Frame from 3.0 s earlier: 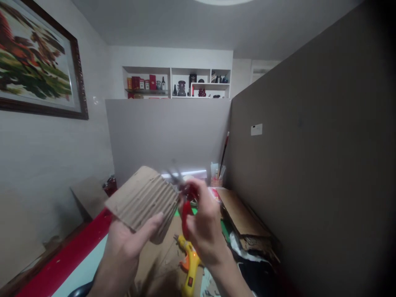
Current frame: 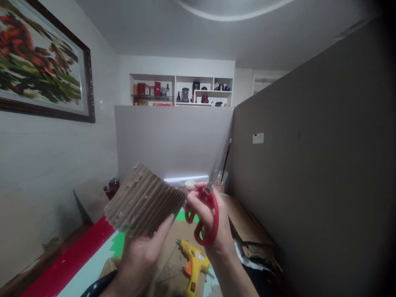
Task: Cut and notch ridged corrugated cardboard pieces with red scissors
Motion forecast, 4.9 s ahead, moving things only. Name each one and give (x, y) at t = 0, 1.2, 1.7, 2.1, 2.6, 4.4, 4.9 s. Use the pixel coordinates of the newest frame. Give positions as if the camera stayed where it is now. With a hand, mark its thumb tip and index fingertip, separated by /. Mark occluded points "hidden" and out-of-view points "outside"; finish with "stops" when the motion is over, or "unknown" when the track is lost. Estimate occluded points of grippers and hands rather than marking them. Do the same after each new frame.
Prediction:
red-handled scissors: (207, 197) (189, 204) (208, 198) (203, 198) (205, 198) (196, 212) (198, 209)
ridged corrugated cardboard strip: (146, 203) (148, 204) (159, 211) (169, 216) (173, 218) (103, 220) (142, 196)
right hand: (188, 192)/(195, 189) (184, 205)/(183, 190) (190, 197)/(197, 190) (184, 200)/(192, 191) (189, 196)/(192, 189) (162, 220)/(180, 200) (163, 217)/(183, 202)

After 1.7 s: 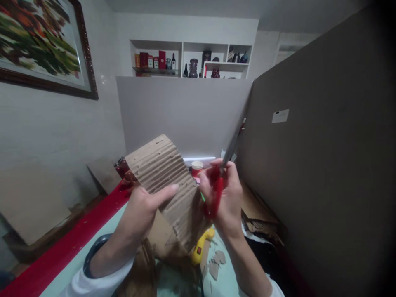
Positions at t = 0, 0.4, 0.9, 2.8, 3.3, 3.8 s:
red-handled scissors: (221, 176) (215, 175) (217, 176) (210, 188) (214, 185) (216, 183)
ridged corrugated cardboard strip: (169, 186) (180, 191) (184, 193) (114, 190) (153, 169) (151, 170)
left hand: (180, 180)/(178, 169) (182, 179)/(183, 173) (184, 186)/(173, 204) (174, 192)/(169, 205) (176, 179)/(172, 189) (174, 184)/(175, 185)
right hand: (201, 174)/(209, 167) (195, 177)/(203, 168) (201, 173)/(202, 167) (175, 193)/(193, 176) (177, 191)/(197, 178) (175, 193)/(197, 173)

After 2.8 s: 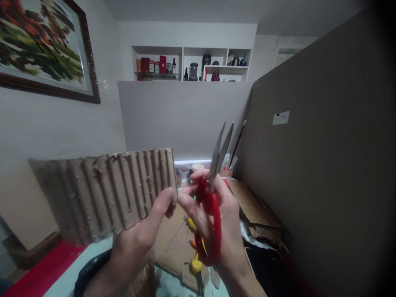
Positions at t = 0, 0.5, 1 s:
ridged corrugated cardboard strip: (111, 195) (152, 174) (149, 175)
left hand: (174, 197)/(168, 211) (175, 183)/(171, 194) (173, 189)/(174, 190)

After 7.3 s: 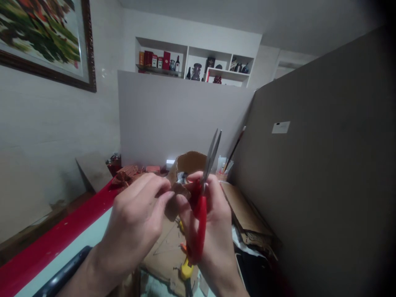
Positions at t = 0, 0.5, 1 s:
red-handled scissors: (203, 193) (205, 191) (219, 187)
ridged corrugated cardboard strip: (185, 177) (183, 184) (176, 192)
left hand: (169, 190)/(170, 198) (171, 195)/(175, 199) (155, 178)/(158, 187)
right hand: (178, 192)/(187, 183) (178, 189)/(187, 184) (194, 181)/(203, 176)

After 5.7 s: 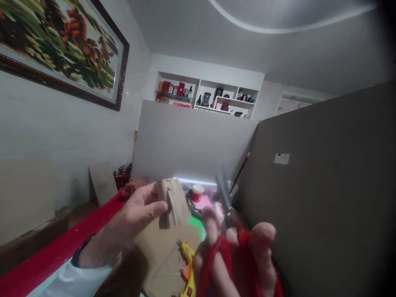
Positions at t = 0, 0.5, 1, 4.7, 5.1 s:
red-handled scissors: (229, 233) (204, 211) (207, 213) (188, 233) (190, 232)
ridged corrugated cardboard strip: (173, 203) (184, 218) (183, 224) (175, 199) (177, 202)
left hand: (170, 202)/(181, 189) (187, 218)/(198, 204) (186, 225)/(198, 209) (165, 195)/(175, 179) (170, 198)/(182, 184)
right hand: (257, 243)/(198, 237) (190, 213)/(202, 198) (184, 216)/(199, 202) (196, 230)/(163, 249) (171, 235)/(162, 214)

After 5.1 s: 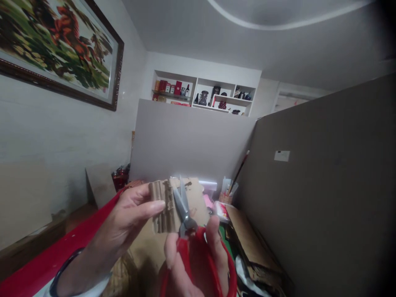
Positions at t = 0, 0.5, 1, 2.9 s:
red-handled scissors: (191, 235) (200, 231) (219, 211) (192, 231)
ridged corrugated cardboard strip: (176, 205) (172, 200) (186, 222) (167, 191)
left hand: (168, 200)/(181, 185) (168, 198)/(175, 182) (189, 219)/(199, 206) (160, 188)/(160, 172)
right hand: (170, 239)/(161, 217) (235, 221)/(195, 233) (192, 213)/(211, 191) (201, 221)/(172, 240)

